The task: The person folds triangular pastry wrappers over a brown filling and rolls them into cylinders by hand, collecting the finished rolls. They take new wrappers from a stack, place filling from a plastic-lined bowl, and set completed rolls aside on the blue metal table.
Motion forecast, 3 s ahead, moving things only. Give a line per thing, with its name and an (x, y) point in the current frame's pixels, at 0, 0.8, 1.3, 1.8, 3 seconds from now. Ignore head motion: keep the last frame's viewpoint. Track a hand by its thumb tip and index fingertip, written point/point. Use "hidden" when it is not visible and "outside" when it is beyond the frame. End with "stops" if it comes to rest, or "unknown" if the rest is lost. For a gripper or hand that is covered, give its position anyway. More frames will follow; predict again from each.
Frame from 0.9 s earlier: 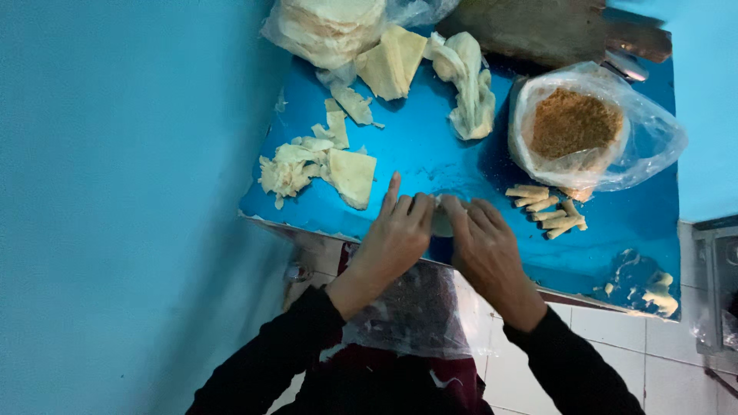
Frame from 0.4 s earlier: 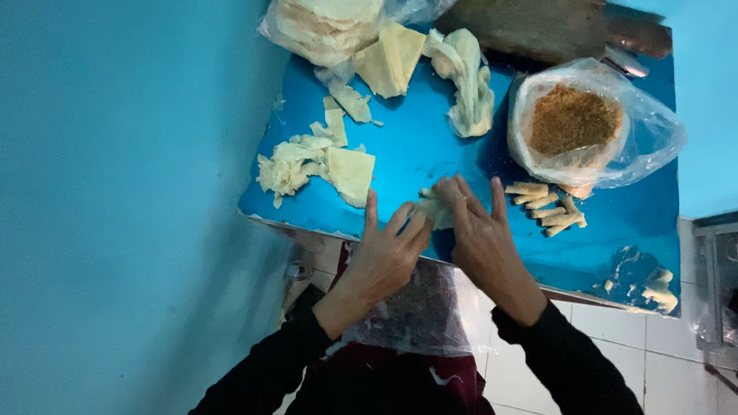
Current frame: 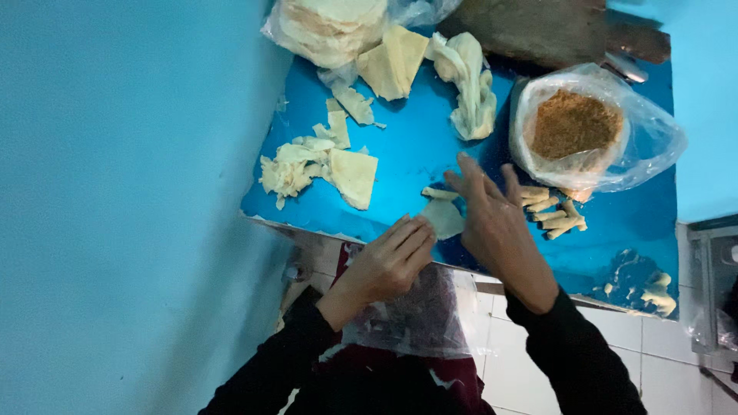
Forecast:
small rolled pastry cylinder: (439, 194) (450, 204) (484, 212) (522, 222) (522, 222)
left hand: (426, 257)/(429, 236) (436, 268)/(440, 243) (428, 266)/(442, 250) (403, 235)/(398, 225) (423, 232)/(415, 228)
right hand: (461, 208)/(454, 162) (476, 229)/(444, 203) (516, 207)/(497, 194) (534, 137)/(554, 95) (469, 240)/(475, 207)

